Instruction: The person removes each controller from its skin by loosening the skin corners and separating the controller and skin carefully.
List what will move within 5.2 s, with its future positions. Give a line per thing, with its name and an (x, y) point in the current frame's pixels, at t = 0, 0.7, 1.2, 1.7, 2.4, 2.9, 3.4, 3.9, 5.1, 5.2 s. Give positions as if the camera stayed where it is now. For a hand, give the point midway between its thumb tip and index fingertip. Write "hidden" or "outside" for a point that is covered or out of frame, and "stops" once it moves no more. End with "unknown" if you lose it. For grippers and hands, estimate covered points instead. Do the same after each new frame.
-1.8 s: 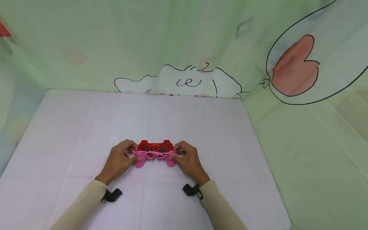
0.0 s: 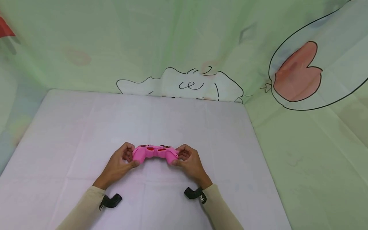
red game controller: (155, 147) (155, 147) (155, 146) (155, 146) (154, 144) (154, 144) (154, 142) (154, 139) (160, 137) (160, 137)
pink silicone controller skin: (156, 152) (155, 153) (155, 153) (154, 153) (153, 154) (153, 155) (153, 155) (153, 155) (154, 164) (154, 165)

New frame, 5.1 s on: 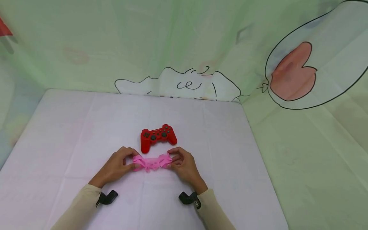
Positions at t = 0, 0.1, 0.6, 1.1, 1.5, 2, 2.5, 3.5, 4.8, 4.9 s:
pink silicone controller skin: (152, 163) (152, 164) (152, 164) (148, 165) (146, 164) (146, 166) (146, 169) (150, 167) (155, 168) (156, 168)
left hand: (149, 161) (148, 161) (146, 158) (143, 167) (143, 166) (144, 166) (141, 174) (144, 161) (172, 156) (172, 156)
right hand: (177, 158) (177, 159) (176, 161) (152, 157) (149, 155) (150, 157) (148, 157) (172, 155) (179, 171) (180, 172)

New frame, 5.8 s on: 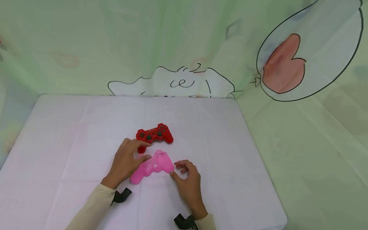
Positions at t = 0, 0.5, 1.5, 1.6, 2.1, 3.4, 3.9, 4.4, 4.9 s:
pink silicone controller skin: (152, 165) (151, 165) (151, 167) (150, 166) (137, 159) (92, 132) (88, 130) stops
left hand: (159, 151) (140, 167) (145, 169) (143, 168) (128, 161) (83, 132) stops
right hand: (181, 167) (173, 162) (177, 166) (177, 165) (165, 157) (121, 133) (115, 131) (115, 133) (116, 134)

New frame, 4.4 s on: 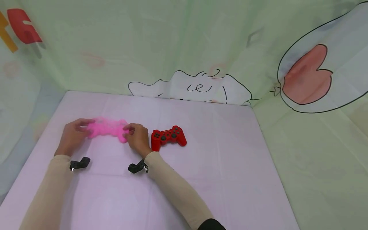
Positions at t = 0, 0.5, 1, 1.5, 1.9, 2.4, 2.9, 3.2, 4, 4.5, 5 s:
red game controller: (168, 136) (168, 136) (168, 136) (168, 136) (168, 136) (168, 136) (168, 136) (168, 135) (169, 136) (178, 126) (182, 128)
left hand: (103, 125) (103, 126) (105, 124) (122, 126) (145, 131) (163, 135) (167, 136) (167, 136) (169, 135) (178, 125) (182, 127)
right hand: (132, 131) (132, 133) (131, 131) (139, 126) (170, 125) (188, 129) (186, 133) (185, 135) (187, 137) (195, 129) (199, 130)

